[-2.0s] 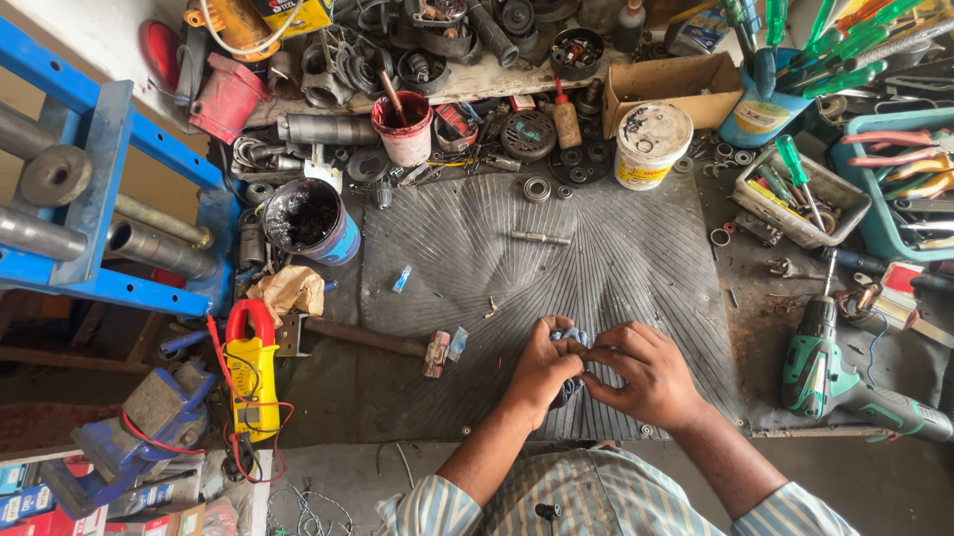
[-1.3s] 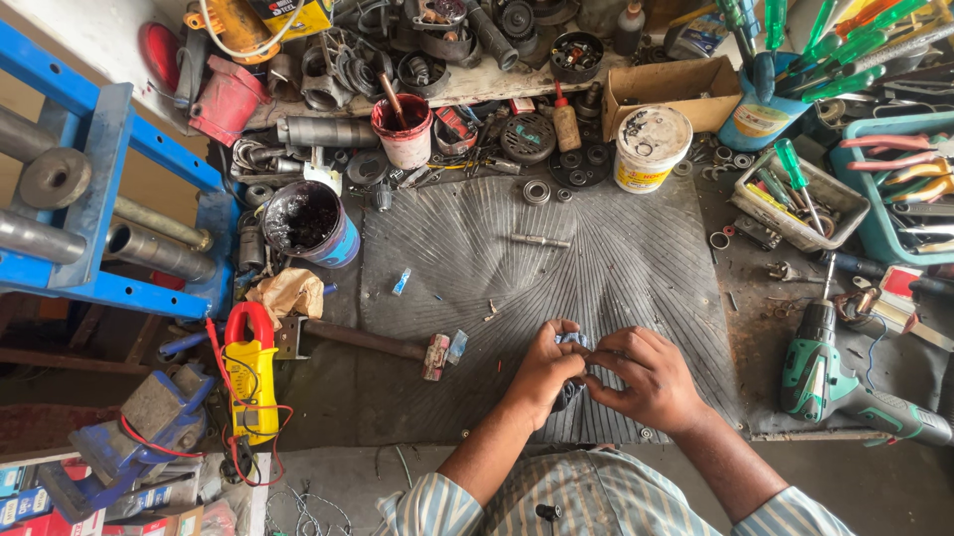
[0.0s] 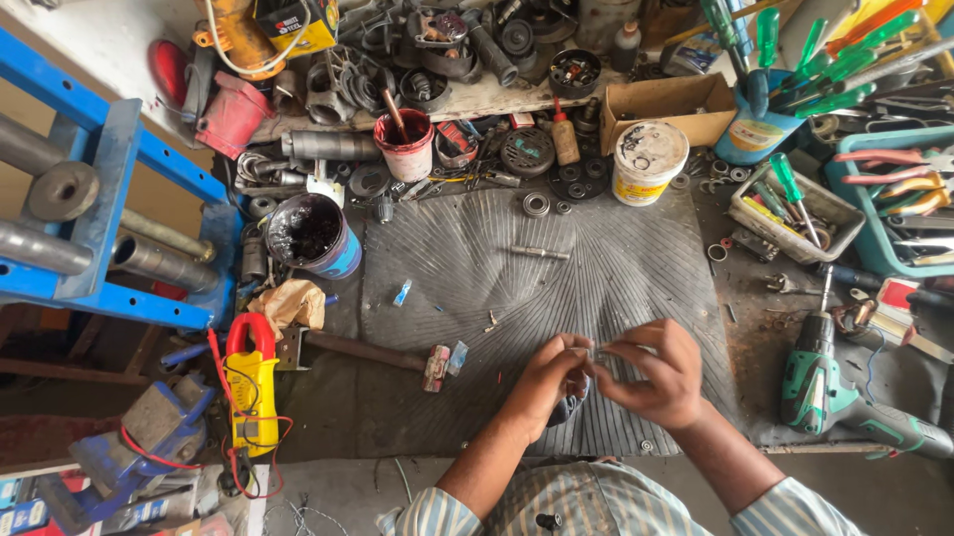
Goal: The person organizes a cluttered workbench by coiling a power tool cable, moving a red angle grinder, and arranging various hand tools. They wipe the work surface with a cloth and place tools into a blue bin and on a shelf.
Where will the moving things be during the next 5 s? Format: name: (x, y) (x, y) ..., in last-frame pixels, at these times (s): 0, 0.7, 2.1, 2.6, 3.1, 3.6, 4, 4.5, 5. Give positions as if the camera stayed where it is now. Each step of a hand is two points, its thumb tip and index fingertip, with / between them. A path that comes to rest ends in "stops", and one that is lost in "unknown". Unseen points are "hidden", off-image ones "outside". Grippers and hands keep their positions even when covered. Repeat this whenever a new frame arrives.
blue-grey cloth rag: (568, 399) (555, 382) (555, 382) (555, 382) (569, 380) (560, 370) (577, 350) (635, 331) (640, 370)
small sledgehammer with dark handle: (391, 357) (391, 357) (391, 357) (391, 357) (391, 357) (391, 357) (411, 357) (560, 353) (591, 393)
steel ball bearing: (537, 204) (537, 204) (530, 202) (586, 178) (588, 180) (591, 182) (591, 182) (591, 182) hidden
left hand: (577, 351)/(588, 348) (560, 246)/(558, 241) (542, 211)/(530, 192) (585, 195)/(579, 172) (581, 401)/(565, 376) (421, 367)/(428, 338) (432, 358)/(429, 340) (554, 357)/(558, 359) (586, 394)/(587, 370)
right hand: (601, 361)/(611, 344) (590, 336)/(599, 314) (584, 339)/(590, 321) (582, 339)/(588, 323) (594, 332)/(600, 317) (584, 371)/(582, 352) (602, 344)/(606, 331) (641, 364)/(635, 326) (626, 403)/(630, 338)

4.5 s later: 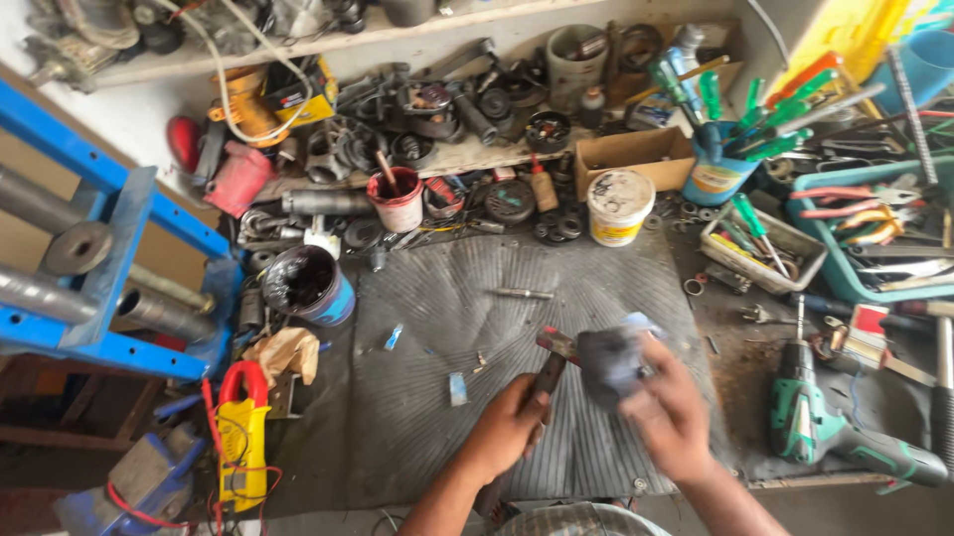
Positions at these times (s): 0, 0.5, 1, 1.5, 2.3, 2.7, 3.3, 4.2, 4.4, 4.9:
blue-grey cloth rag: (616, 362) (627, 403) (780, 386) (715, 418) (682, 372) stops
small sledgehammer with dark handle: (544, 387) (581, 425) (687, 430) (793, 337) (726, 378) (753, 358) (868, 343) (862, 333) (875, 348) (875, 348)
steel-shaft hammer with ribbed black grip: (945, 380) (945, 380) (945, 380) (945, 380) (945, 380) (945, 380) (945, 380) outside (932, 406) (824, 363)
motor armature with copper windings: (847, 345) (847, 345) (847, 345) (847, 345) (816, 344) outside outside outside stops
left hand: (544, 397)/(550, 399) (577, 432)/(578, 408) (631, 443)/(629, 412) (706, 370)/(706, 329) (675, 392)/(671, 365) (699, 377)/(694, 349) (779, 369)/(788, 337) (805, 363)/(829, 330) (741, 356)/(758, 304) (805, 390)/(797, 363)
right hand: (627, 398)/(618, 359) (617, 439)/(617, 373) (747, 375)/(715, 345) (662, 423)/(669, 385) (757, 337)/(801, 336) outside outside (877, 418)/(887, 414) (848, 417)/(857, 412) (774, 411)/(808, 380)

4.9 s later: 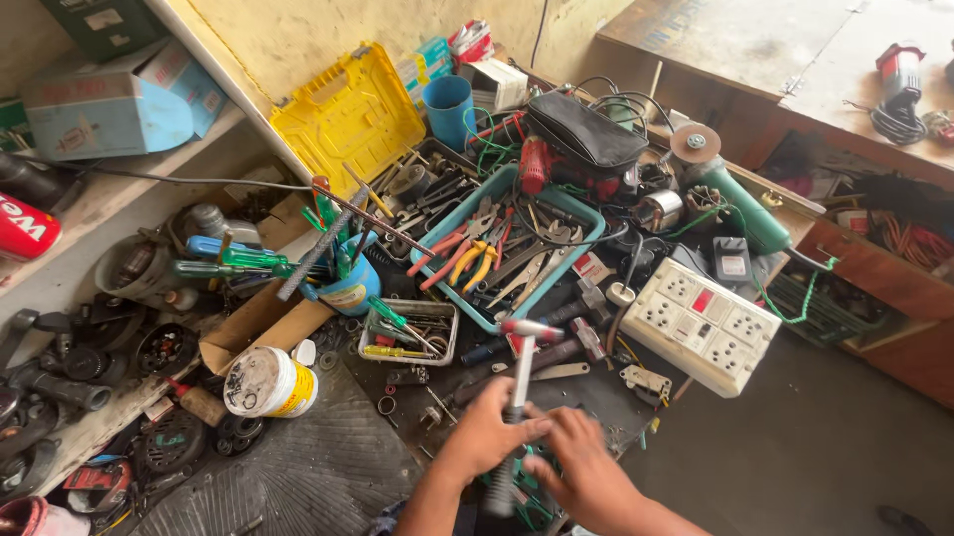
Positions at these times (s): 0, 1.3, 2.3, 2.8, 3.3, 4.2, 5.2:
blue-grey cloth rag: (391, 521) (391, 521) (391, 521) (391, 521) (391, 521) (391, 521) (453, 535)
steel-shaft hammer with ribbed black grip: (516, 409) (535, 345) (532, 348) (528, 356) stops
green cordless drill: (525, 499) (525, 499) (516, 484) (512, 476) (523, 460) (497, 487) (436, 448)
flat steel spanner: (558, 371) (605, 355) (571, 310) stops
left hand: (541, 419)/(533, 388) (522, 368)/(531, 340) (511, 371)/(503, 349) (502, 477)/(492, 427) (565, 492)/(511, 419) (515, 527)/(516, 441) outside
right hand: (531, 459)/(535, 411) (652, 378)/(645, 371) outside/(518, 447) outside/(535, 440) (595, 475)/(580, 438) (542, 494)/(523, 445) (511, 533)/(479, 495)

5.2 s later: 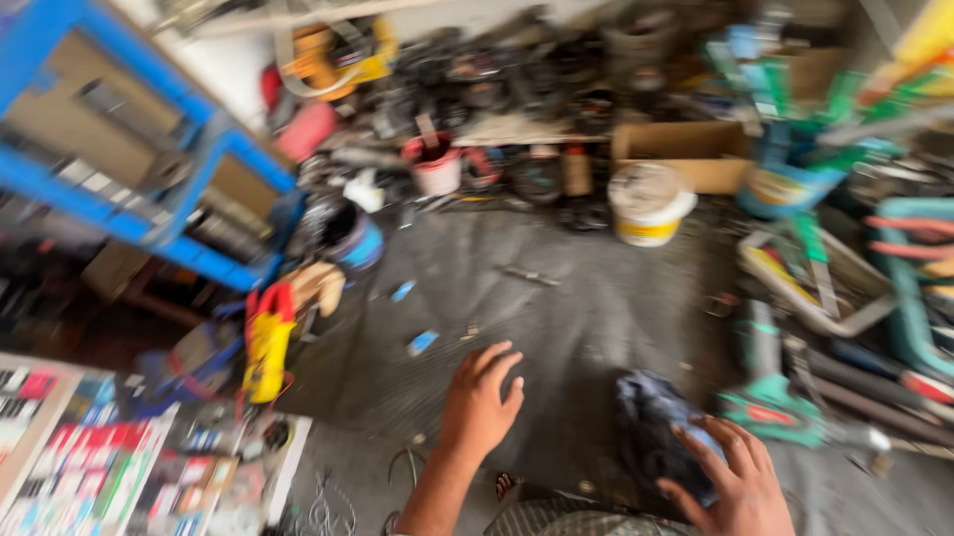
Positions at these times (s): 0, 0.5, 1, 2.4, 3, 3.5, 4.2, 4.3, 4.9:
blue-grey cloth rag: (660, 432) (612, 361) (592, 374) stops
yellow and red clamp meter with leads: (268, 342) (282, 325) (282, 290) (839, 450) (895, 449) (809, 524) (868, 419) (837, 389) (778, 389)
left hand: (518, 380)/(515, 354) (322, 355)/(273, 338) (404, 354)/(402, 313) (668, 494)/(703, 427) (697, 435)/(691, 357) (703, 447)/(718, 444) (641, 413)/(638, 405) (682, 474)/(683, 469) (718, 515)/(717, 530)
right hand: (671, 473)/(680, 427) (604, 400)/(612, 360) (490, 439)/(517, 396) (851, 452)/(802, 382) (834, 460)/outside (830, 495)/(759, 396) (796, 395)/(840, 350) (828, 364)/(815, 327) (783, 359)/(778, 322)

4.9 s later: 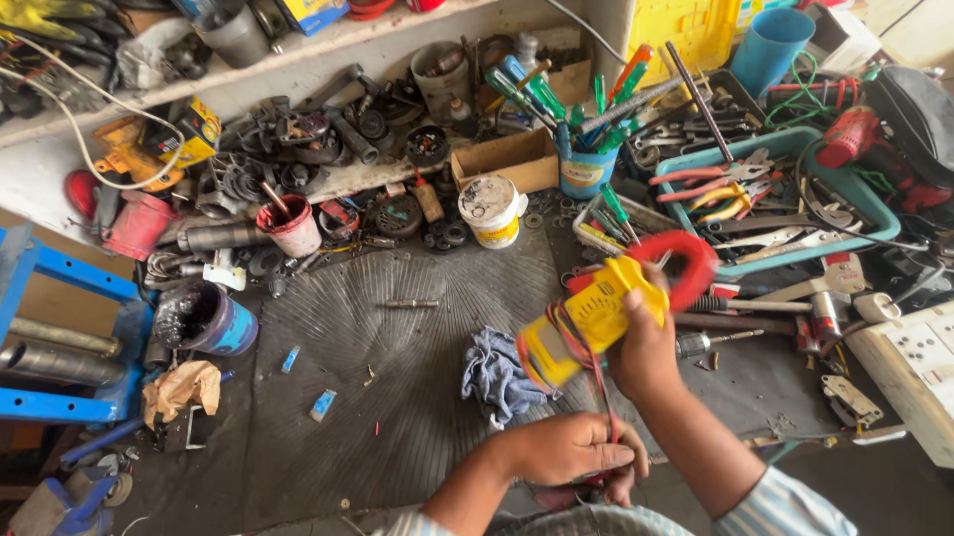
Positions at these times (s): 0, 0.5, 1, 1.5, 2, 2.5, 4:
yellow and red clamp meter with leads: (608, 313) (615, 324) (677, 364) (723, 317) (868, 196) (905, 138) hidden
left hand: (627, 446)/(634, 461) (561, 349)/(561, 319) (644, 391)/(656, 363) (715, 320)/(714, 300) (768, 242)/(807, 234) (696, 342)/(707, 324) (364, 401)/(354, 403)
right hand: (629, 298)/(619, 271) (613, 310)/(607, 277) (675, 322)/(652, 311) (727, 299)/(751, 270) (826, 247)/(882, 189) (866, 173)/(922, 143) (381, 407)/(357, 393)

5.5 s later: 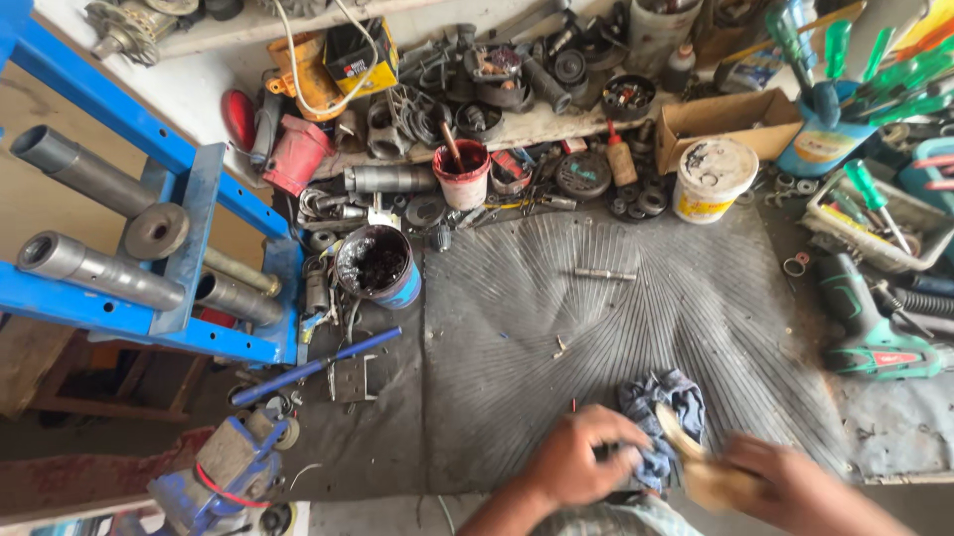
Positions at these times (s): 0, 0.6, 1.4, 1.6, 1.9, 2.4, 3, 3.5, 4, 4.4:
blue-grey cloth rag: (660, 421) (652, 408) (589, 356) (600, 353) (666, 353) (685, 337) (720, 373) (670, 389) (662, 363) (623, 398)
short steel shaft: (605, 274) (605, 274) (662, 304) (687, 332) (687, 353) hidden hidden hidden (629, 361) (568, 380)
left hand: (634, 456)/(638, 436) (631, 429)/(650, 414) (564, 341)/(550, 324) (569, 346)/(588, 328) (657, 348)/(644, 322) (625, 339)/(637, 315) (677, 364)/(672, 348) (630, 357)/(632, 360) (597, 349)/(611, 335) (555, 363)/(551, 340)
right hand: (738, 488)/(736, 433) (681, 338)/(690, 326) (666, 327)/(656, 330) (683, 356)/(671, 358) (682, 386)/(682, 373) (747, 339)/(709, 327) (702, 391)/(690, 370) (666, 422)/(651, 388) (640, 382)/(640, 397) (611, 408)/(597, 413)

